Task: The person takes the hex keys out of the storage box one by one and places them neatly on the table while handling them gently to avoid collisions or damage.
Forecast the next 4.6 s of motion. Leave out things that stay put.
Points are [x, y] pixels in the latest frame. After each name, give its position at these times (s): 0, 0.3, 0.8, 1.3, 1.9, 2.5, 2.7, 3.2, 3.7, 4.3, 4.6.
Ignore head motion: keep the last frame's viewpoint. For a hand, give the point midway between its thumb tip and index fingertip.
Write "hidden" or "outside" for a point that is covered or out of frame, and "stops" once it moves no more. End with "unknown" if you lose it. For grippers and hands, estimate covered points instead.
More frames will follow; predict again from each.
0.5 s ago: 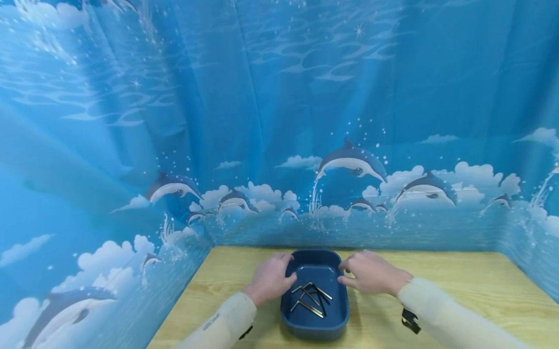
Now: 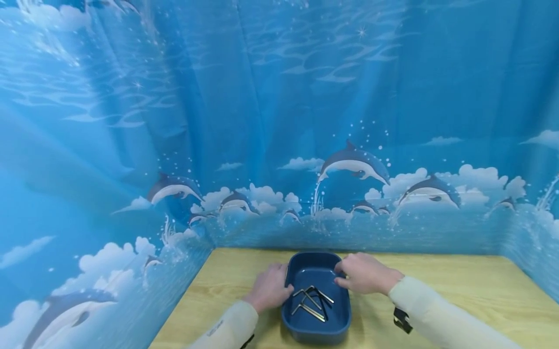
black hex key: [312, 299] [312, 299] [312, 299] hidden hidden hidden hidden hidden [322, 293] [337, 282] [350, 280]
right hand: [333, 281] [327, 279] [315, 279] [313, 287] [314, 287] [314, 285] [314, 286] [313, 284] [316, 278] [333, 268] [345, 266]

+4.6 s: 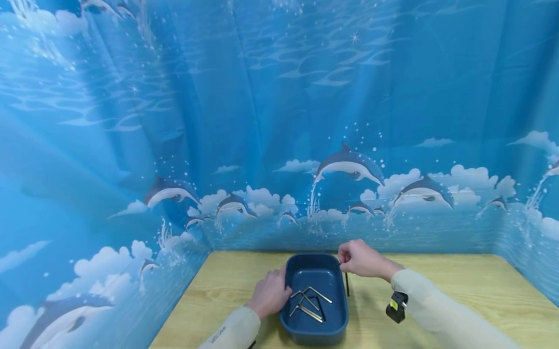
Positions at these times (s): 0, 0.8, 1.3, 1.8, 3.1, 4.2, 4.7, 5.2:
black hex key: [347, 280] [363, 290] [364, 296] stops
right hand: [342, 266] [359, 278] [358, 284] stops

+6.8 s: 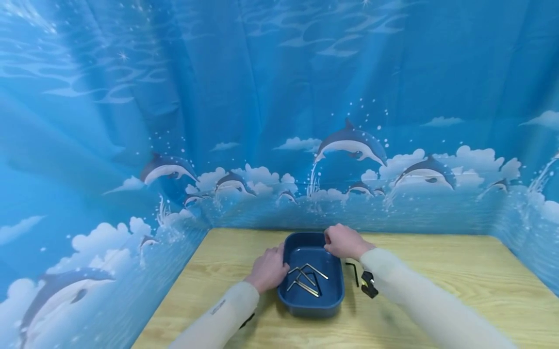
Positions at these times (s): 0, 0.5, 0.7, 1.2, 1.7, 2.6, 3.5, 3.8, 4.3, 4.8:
silver hex key: [317, 271] [317, 271] [317, 271] hidden hidden [320, 266] [355, 257] [365, 263] [370, 273] [373, 277]
right hand: [327, 249] [310, 257] [311, 258] [305, 263] [305, 263] [309, 253] [348, 246] [359, 253] [366, 261] [368, 266]

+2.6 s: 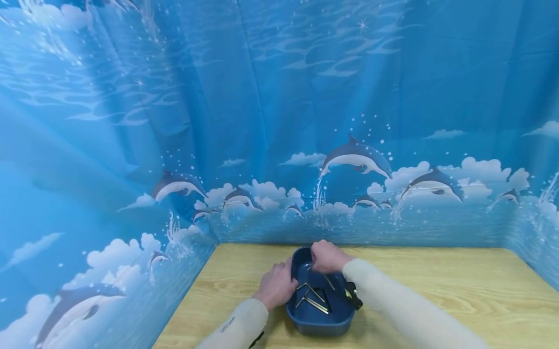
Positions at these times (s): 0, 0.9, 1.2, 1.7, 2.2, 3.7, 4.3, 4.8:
silver hex key: [328, 279] [363, 269] [374, 276] [380, 287] [383, 291] [379, 286] stops
right hand: [317, 266] [355, 259] [368, 266] [376, 274] [377, 280] [357, 262] [323, 265] [307, 272]

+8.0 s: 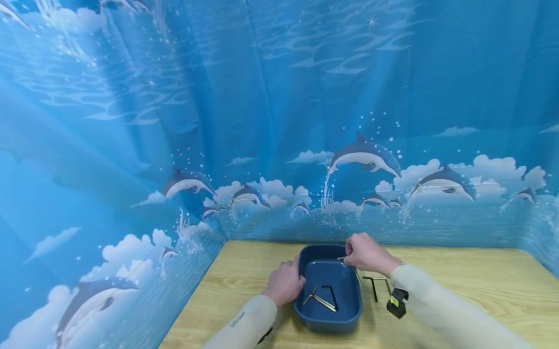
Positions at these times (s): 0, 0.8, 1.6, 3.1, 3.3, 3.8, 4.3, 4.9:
silver hex key: [355, 272] [396, 279] [409, 291] [407, 291] [403, 288] stops
right hand: [349, 260] [388, 268] [401, 277] [399, 278] [391, 272] [359, 263] [337, 265] [329, 277]

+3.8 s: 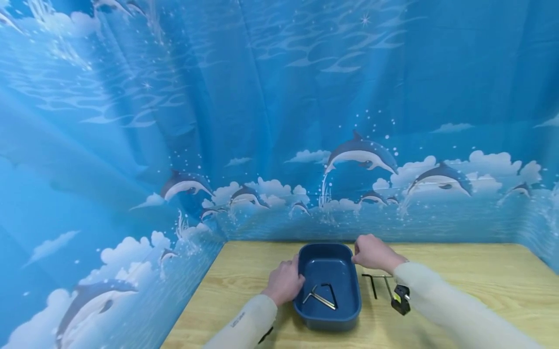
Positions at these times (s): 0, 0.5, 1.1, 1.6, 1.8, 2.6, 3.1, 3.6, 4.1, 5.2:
black hex key: [333, 294] [333, 294] [333, 294] [333, 295] [332, 295] [333, 295] [336, 288] [345, 278] [370, 274] [416, 289]
right hand: [357, 261] [335, 264] [328, 276] [324, 280] [324, 280] [322, 277] [323, 269] [338, 265] [363, 264] [409, 273]

